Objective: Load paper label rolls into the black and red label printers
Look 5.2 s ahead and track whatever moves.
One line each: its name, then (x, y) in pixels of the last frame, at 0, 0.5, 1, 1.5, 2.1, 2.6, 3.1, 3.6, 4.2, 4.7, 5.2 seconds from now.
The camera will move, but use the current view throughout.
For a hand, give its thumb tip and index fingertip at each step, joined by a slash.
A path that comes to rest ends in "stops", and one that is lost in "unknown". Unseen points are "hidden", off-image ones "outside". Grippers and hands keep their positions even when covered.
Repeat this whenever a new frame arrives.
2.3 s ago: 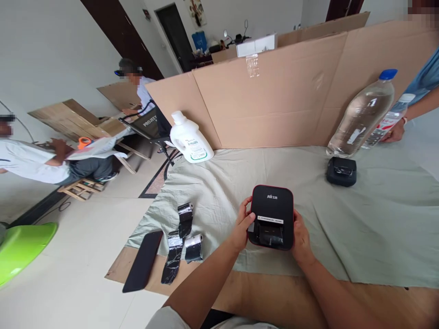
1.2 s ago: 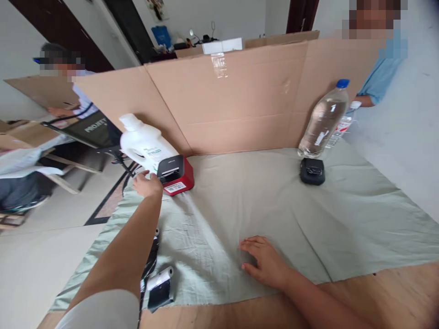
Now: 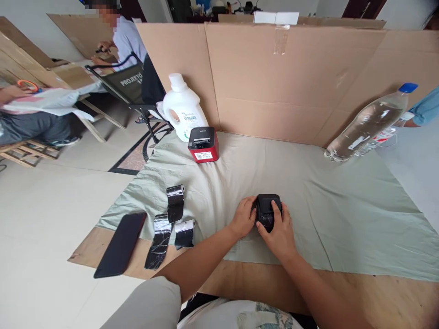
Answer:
black label roll with long marbled tail: (159, 240) (159, 240) (159, 240) (159, 240) (159, 240) (159, 240) (159, 240) (159, 246) (207, 281) (269, 220) (267, 216)
black label roll: hidden hidden hidden hidden (274, 207) (273, 209) (239, 228) (207, 223) stops
left hand: (254, 208)/(258, 197) (257, 207)/(258, 193) (257, 209)/(261, 193) (263, 215)/(258, 195) (268, 202)/(270, 201) (270, 206)/(270, 201) (240, 218)/(242, 210) (173, 215)/(181, 212) (195, 287)/(219, 270) (267, 209)/(269, 202) (269, 207)/(268, 201)
right hand: (259, 221)/(273, 201) (270, 217)/(272, 209) (269, 217)/(280, 200) (281, 214)/(281, 205) (280, 214)/(279, 206) (283, 213)/(280, 206) (284, 213)/(281, 206) (282, 213)/(281, 206) (278, 214)/(280, 206) (271, 220)/(281, 203) (275, 221)/(272, 211)

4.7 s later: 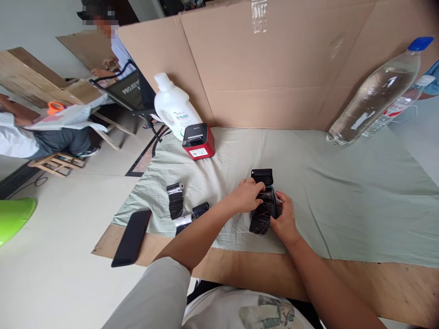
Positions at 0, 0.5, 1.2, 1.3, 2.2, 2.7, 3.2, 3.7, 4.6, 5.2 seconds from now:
red and black label printer: (198, 142) (198, 142) (198, 142) (198, 142) (198, 142) (198, 142) (198, 142) (198, 142) (260, 162) (269, 202)
small black label printer: (264, 199) (264, 198) (265, 203) (264, 204) (264, 203) (275, 185) (335, 151) (339, 156) stops
left hand: (261, 200)/(263, 193) (264, 197)/(263, 192) (258, 200)/(262, 189) (257, 200)/(259, 189) (260, 197)/(254, 182) (260, 217)/(262, 203) (267, 250)/(276, 228) (179, 147)/(181, 147) (245, 164)/(245, 156) (251, 213)/(247, 195)
right hand: (266, 210)/(275, 193) (269, 211)/(265, 201) (276, 209)/(272, 209) (275, 206)/(275, 199) (254, 216)/(269, 197) (273, 198)/(279, 178) (328, 159)/(344, 148) (244, 156)/(247, 142) (269, 184)/(278, 162) (286, 235)/(295, 211)

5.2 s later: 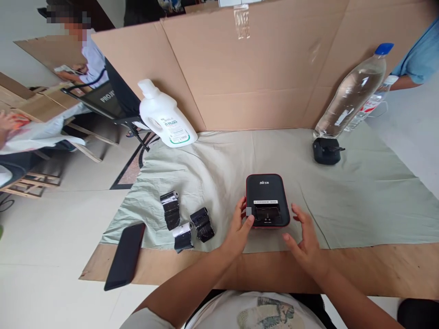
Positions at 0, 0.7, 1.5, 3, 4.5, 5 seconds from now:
black label roll: hidden hidden (268, 196) (190, 199) stops
left hand: (251, 214)/(245, 196) (251, 211)/(242, 180) (264, 199)/(264, 194) (177, 212)/(184, 204) (257, 209)/(259, 191) (256, 218)/(257, 201)
right hand: (286, 231)/(292, 206) (268, 226)/(272, 217) (270, 226)/(279, 207) (271, 225)/(274, 212) (270, 224)/(277, 211) (265, 225)/(280, 201)

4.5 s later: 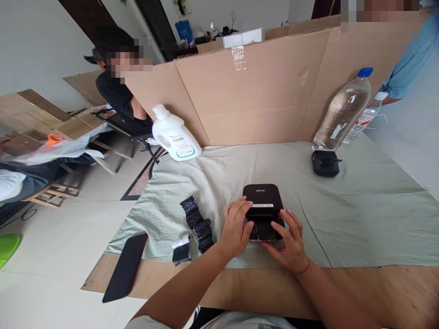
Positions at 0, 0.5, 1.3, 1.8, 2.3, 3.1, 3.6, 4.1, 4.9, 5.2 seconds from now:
red and black label printer: (263, 212) (263, 213) (261, 216) (206, 162) (195, 161) stops
small black label printer: (325, 163) (325, 163) (325, 163) (325, 163) (325, 163) (277, 194) (261, 214) (264, 214) stops
left hand: (251, 222)/(254, 203) (251, 231)/(252, 213) (239, 215)/(241, 199) (194, 159)/(199, 158) (179, 157)/(178, 159) (263, 243)/(268, 224) (247, 221)/(252, 210) (253, 209)/(254, 196) (255, 209)/(254, 199) (256, 211)/(254, 209)
right hand: (266, 238)/(272, 224) (262, 238)/(275, 213) (281, 243)/(279, 210) (256, 251)/(248, 232) (270, 221)/(265, 206) (275, 202)/(281, 183) (258, 228)/(261, 213) (266, 216)/(275, 198) (272, 212)/(276, 209) (274, 210)/(277, 210)

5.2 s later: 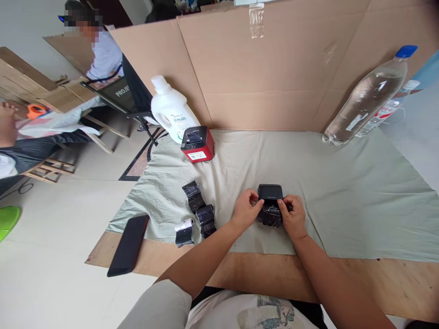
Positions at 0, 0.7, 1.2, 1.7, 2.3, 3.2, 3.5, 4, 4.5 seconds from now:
black label roll with long marbled tail: hidden (272, 203) (272, 204) (263, 208) (197, 237) stops
black label roll: (206, 220) (206, 220) (206, 220) (206, 220) (205, 220) (274, 203) (274, 203) hidden hidden
left hand: (261, 201)/(258, 198) (272, 199)/(272, 194) (270, 199)/(272, 192) (261, 205)/(265, 199) (204, 215)/(207, 209) (272, 198)/(273, 194) (271, 186)/(272, 186) (268, 206)/(272, 193) (277, 224)/(271, 195)
right hand: (280, 200)/(282, 201) (285, 202)/(282, 191) (287, 201)/(282, 192) (285, 202)/(279, 192) (283, 201)/(279, 193) (273, 207)/(281, 191) (275, 210)/(276, 200) (282, 205)/(280, 203) (282, 204)/(276, 199)

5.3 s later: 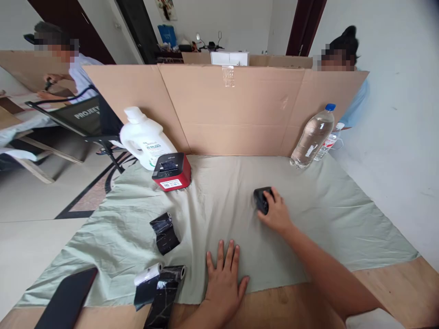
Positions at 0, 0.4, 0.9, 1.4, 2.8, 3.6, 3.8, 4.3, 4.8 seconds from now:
red and black label printer: (172, 172) (172, 172) (172, 172) (184, 170) (247, 213) stops
small black label printer: (263, 199) (301, 175) (306, 178) stops
black label roll with white streak: hidden hidden hidden hidden hidden (249, 204) (249, 209) (253, 208) (159, 237)
left hand: (242, 275)/(240, 247) (243, 276)/(241, 248) (162, 185)/(165, 184) (168, 171)/(166, 165) (231, 223)/(230, 192) (243, 204)/(247, 202) (248, 211)/(249, 207) (245, 211)/(247, 203) (156, 233)/(157, 225)
right hand: (262, 210)/(264, 192) (296, 180)/(305, 170) (227, 182)/(229, 171) unknown

